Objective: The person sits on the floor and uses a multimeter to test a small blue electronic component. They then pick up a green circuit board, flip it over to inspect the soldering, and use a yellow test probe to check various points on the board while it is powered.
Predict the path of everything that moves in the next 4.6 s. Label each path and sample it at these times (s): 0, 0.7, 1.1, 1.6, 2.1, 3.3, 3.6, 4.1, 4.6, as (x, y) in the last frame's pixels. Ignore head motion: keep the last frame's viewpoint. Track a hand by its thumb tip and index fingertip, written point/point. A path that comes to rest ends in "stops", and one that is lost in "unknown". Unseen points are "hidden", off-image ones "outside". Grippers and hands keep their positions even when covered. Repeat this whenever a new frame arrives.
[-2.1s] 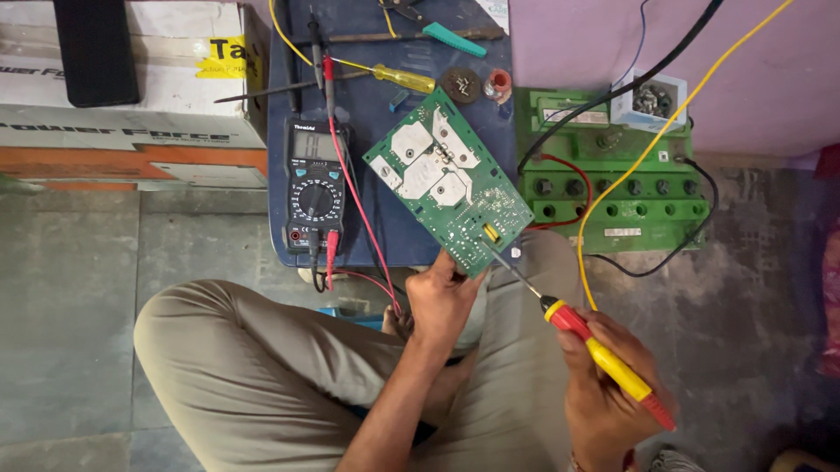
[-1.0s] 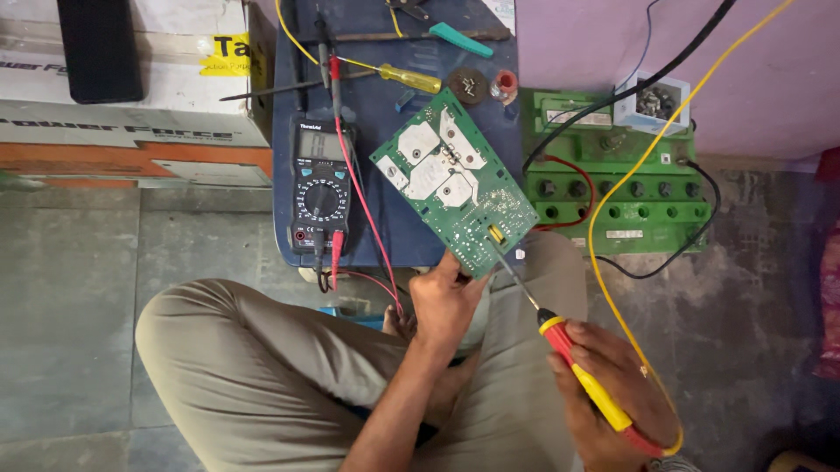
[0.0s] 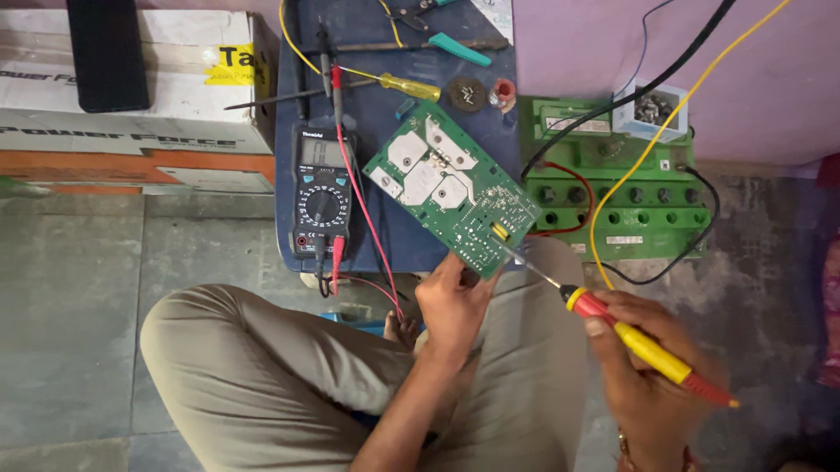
yellow and red soldering iron: (619, 328) (625, 304) (639, 302) (626, 302) (627, 297) (635, 309) stops
right hand: (594, 318)/(612, 313) (603, 297)/(618, 281) (615, 295)/(632, 285) (609, 296)/(624, 284) (609, 291)/(625, 277) (618, 303)/(633, 289) (619, 305)/(631, 294) (614, 304)/(628, 290) (619, 313)/(635, 303)

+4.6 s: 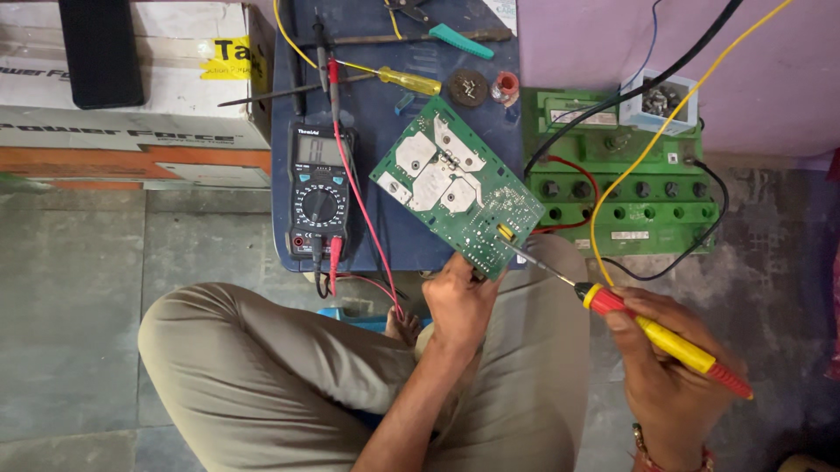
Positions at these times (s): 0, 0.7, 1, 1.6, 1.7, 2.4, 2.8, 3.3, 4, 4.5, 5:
yellow and red soldering iron: (633, 316) (622, 323) (617, 323) (616, 325) (616, 325) (615, 326) (616, 326) (617, 326) stops
right hand: (618, 316)/(634, 306) (601, 317)/(618, 306) stops

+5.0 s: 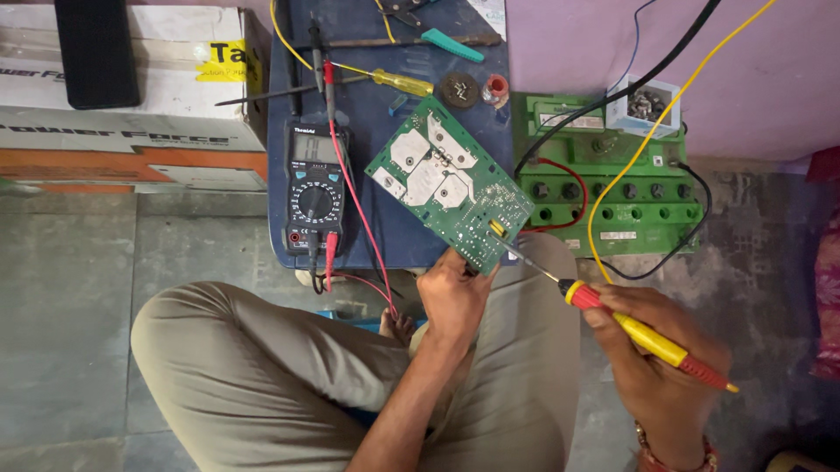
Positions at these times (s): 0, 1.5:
green circuit board: (449, 185) (467, 181)
yellow and red soldering iron: (613, 312) (756, 326)
left hand: (497, 256)/(479, 246) (537, 243)/(502, 229)
right hand: (593, 309)/(607, 298) (760, 325)/(758, 315)

